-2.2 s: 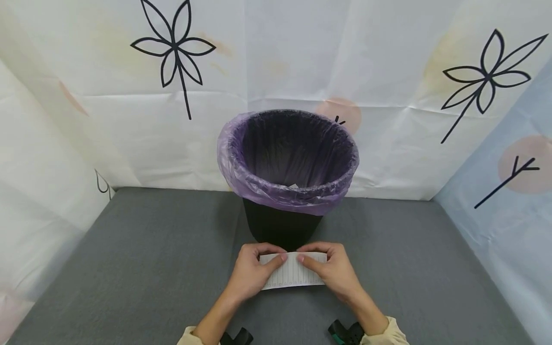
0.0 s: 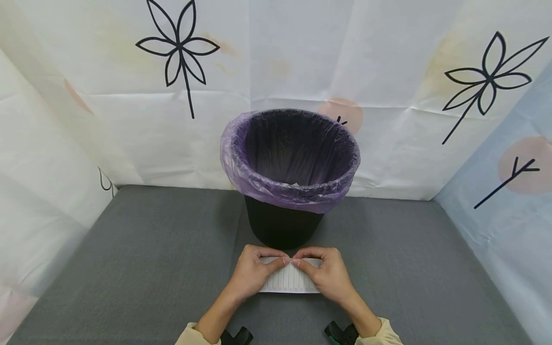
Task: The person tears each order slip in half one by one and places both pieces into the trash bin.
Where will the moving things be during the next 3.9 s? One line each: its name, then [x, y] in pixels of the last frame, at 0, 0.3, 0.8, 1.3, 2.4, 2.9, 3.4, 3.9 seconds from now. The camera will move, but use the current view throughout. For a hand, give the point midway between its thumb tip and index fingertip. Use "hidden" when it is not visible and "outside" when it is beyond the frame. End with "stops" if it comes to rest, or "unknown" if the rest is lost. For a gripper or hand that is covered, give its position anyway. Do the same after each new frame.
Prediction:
white lined order slip half: [275, 276] [273, 278] [270, 271] [265, 264] [249, 254] [225, 228] [214, 178] [234, 124]
white lined order slip half: [305, 276] [303, 274] [302, 269] [305, 266] [327, 257] [355, 239] [374, 198] [377, 130]
left hand: [289, 261] [284, 259] [277, 252] [268, 245] [255, 233] [235, 207] [228, 149] [254, 93]
right hand: [290, 263] [293, 261] [297, 257] [302, 254] [326, 241] [356, 223] [377, 177] [372, 107]

